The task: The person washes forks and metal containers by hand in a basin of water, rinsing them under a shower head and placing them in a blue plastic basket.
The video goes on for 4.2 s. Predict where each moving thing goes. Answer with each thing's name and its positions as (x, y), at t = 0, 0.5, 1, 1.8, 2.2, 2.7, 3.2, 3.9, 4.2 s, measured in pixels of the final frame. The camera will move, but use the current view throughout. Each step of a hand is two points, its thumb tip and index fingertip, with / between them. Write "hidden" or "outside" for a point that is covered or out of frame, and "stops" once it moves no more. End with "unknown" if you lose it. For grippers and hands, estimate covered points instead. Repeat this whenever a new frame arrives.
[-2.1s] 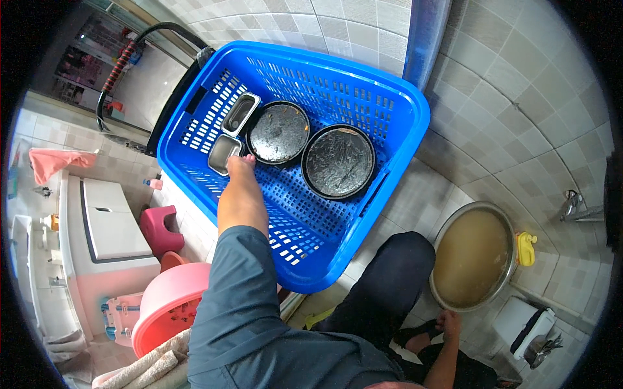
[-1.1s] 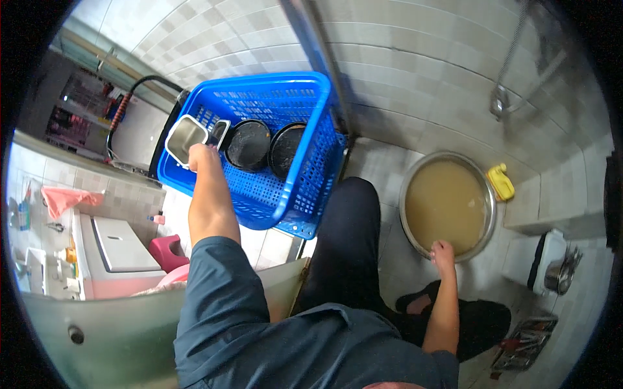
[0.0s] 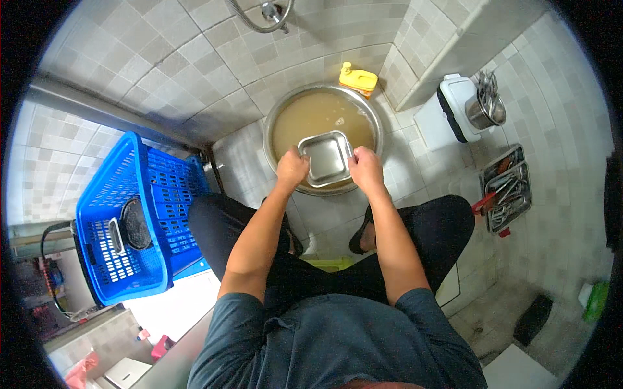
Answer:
square stainless steel container: (325, 159) (324, 160) (330, 157) (316, 142) (267, 112) (282, 140) (284, 146) (274, 139) (274, 142)
left hand: (305, 155)/(297, 157) (307, 162)/(303, 162) (311, 159)/(308, 159) (296, 144)/(290, 145) (253, 124)/(248, 126) (266, 149)/(262, 152) (269, 153)/(264, 156) (261, 150)/(258, 152) (260, 153)/(256, 157)
right hand: (351, 159)/(355, 156) (345, 159)/(349, 155) (346, 159)/(352, 153) (339, 142)/(346, 139) (356, 141)/(356, 142) (322, 168)/(324, 157) (318, 169)/(319, 170) (304, 173)/(305, 173) (301, 160)/(307, 161)

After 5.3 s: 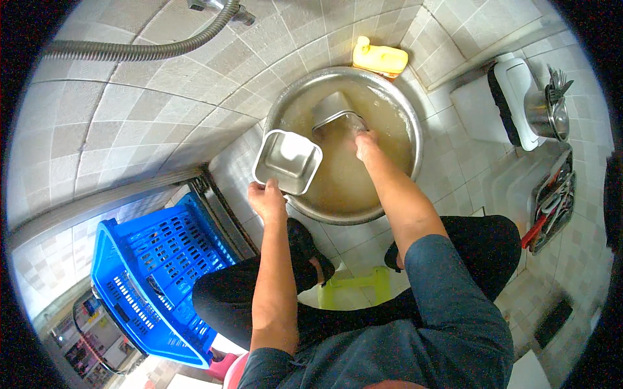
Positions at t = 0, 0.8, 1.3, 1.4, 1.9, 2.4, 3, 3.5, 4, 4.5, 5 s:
square stainless steel container: (288, 161) (290, 162) (303, 168) (312, 166) (333, 169) (334, 171) (346, 178) (359, 166) (357, 175) stops
square stainless steel container: (336, 113) (341, 135) stops
steel wool scrubber: hidden hidden (348, 172) (364, 167) (375, 172) (344, 178) hidden hidden hidden hidden hidden
left hand: (273, 180)/(269, 180) (275, 180)/(272, 185) (286, 181)/(283, 185) (295, 178)/(288, 182) (315, 179)/(310, 179) (319, 181)/(313, 180) (330, 182)/(324, 179) (343, 173)/(334, 170) (335, 176)/(330, 176) (335, 176)/(330, 171) (337, 175)/(334, 171)
right hand: (353, 128)/(356, 128) (340, 187)/(340, 185) (349, 165)/(349, 164) (365, 152)/(363, 155) (381, 152)/(371, 153) (348, 190)/(349, 171) (360, 196)/(358, 178) (359, 190)/(359, 178) (342, 196)/(342, 191) (359, 194)/(348, 188) (373, 212)/(368, 179)

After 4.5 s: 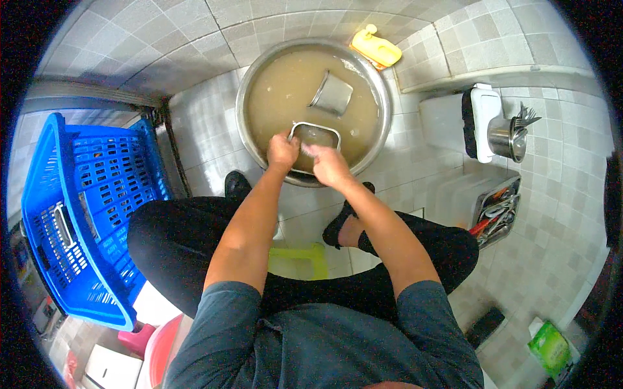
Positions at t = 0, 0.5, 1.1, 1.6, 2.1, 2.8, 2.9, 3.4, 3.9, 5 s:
left hand: (295, 139)/(291, 134) (298, 138)/(295, 134) (293, 140)/(291, 137) (300, 140)/(299, 134) (297, 140)/(297, 128) (298, 139)/(298, 133) (296, 140)/(297, 132) (295, 140)/(294, 131) (296, 120)/(293, 122) (291, 121)/(304, 126)
right hand: (318, 159)/(308, 151) (324, 183)/(326, 150) (298, 162)/(300, 158) (309, 165)/(311, 167) (296, 170)/(297, 171) (296, 158)/(297, 162) (297, 161)/(300, 165) (308, 165)/(315, 166) (310, 161)/(313, 159) (327, 173)/(327, 147)

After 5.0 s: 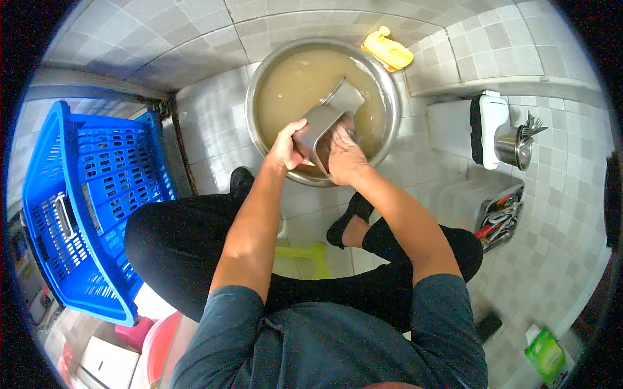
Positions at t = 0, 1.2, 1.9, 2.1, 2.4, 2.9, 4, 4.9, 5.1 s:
square stainless steel container: (322, 134) (304, 118) (294, 115) (313, 118) (334, 151) (317, 113) (292, 114) (282, 102) (291, 105)
steel wool scrubber: hidden (319, 153) (309, 113) (326, 111) hidden hidden hidden hidden (334, 123)
left hand: (300, 120)/(312, 125) (276, 103)/(291, 105) (274, 96)/(297, 98) (298, 100)/(319, 111) (335, 137)/(333, 139) (290, 100)/(302, 97) (287, 114)/(285, 116) (261, 103)/(279, 101) (280, 104)/(288, 105)
right hand: (334, 173)/(334, 147) (336, 137)/(328, 139) (312, 139)/(315, 116) (302, 147)/(319, 116) (349, 111)/(329, 115) (362, 119)/(337, 117) (307, 133)/(316, 114) (279, 147)/(300, 123) (304, 135)/(329, 118)

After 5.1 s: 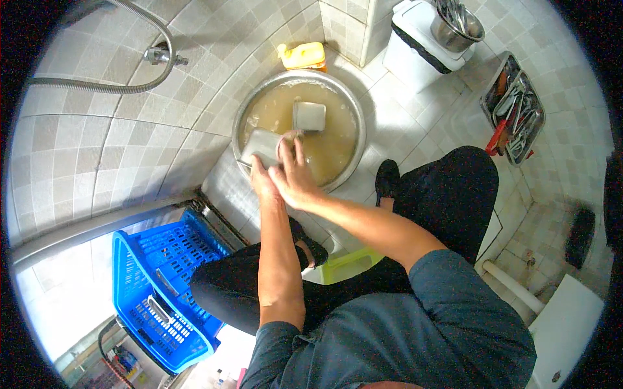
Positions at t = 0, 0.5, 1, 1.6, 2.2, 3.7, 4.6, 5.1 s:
square stainless steel container: (263, 149) (282, 147) (265, 148) (256, 157) (268, 144) (278, 168) (264, 142) (266, 140)
steel wool scrubber: (291, 141) (300, 152) (307, 160) (287, 157) (262, 153) (298, 143) (294, 155) (292, 161)
left hand: (253, 154)/(264, 150) (265, 146)/(280, 155) (227, 154)/(241, 144) (237, 163)/(245, 151) (243, 155)/(258, 140) (247, 156)/(260, 153) (247, 152)/(255, 133) (237, 157)/(252, 146)
right hand: (274, 165)/(287, 140) (275, 162)/(271, 150) (311, 142)/(303, 148) (327, 156)/(325, 154) (270, 161)/(268, 158) (291, 135)/(285, 140) (299, 132)/(290, 138) (293, 157)/(288, 163)

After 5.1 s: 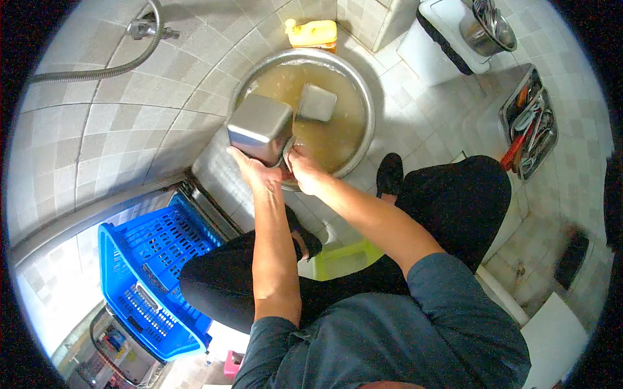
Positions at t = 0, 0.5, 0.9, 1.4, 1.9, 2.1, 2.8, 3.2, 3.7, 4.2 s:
square stainless steel container: (261, 128) (230, 136) (240, 149) (260, 139) (266, 145) (275, 158) (256, 133) (259, 148) (287, 154) (260, 134)
steel wool scrubber: (288, 152) (328, 132) (309, 127) (279, 121) hidden hidden hidden hidden hidden hidden
left hand: (228, 147)/(245, 133) (196, 159)/(209, 140) (208, 157)/(225, 139) (230, 142)/(247, 132) (241, 135)/(258, 132) (259, 133)/(268, 139) (232, 143)/(247, 129) (236, 146)/(245, 138) (264, 138)/(270, 137) (234, 147)/(246, 139)
right hand: (289, 148)/(284, 154) (324, 121)/(318, 128) (323, 141)/(329, 134) (279, 140)/(276, 122) (276, 141)/(280, 116) (275, 135)/(270, 125) (285, 128)/(285, 119) (264, 137)/(269, 115) (288, 118)/(283, 115) (270, 140)/(277, 130)

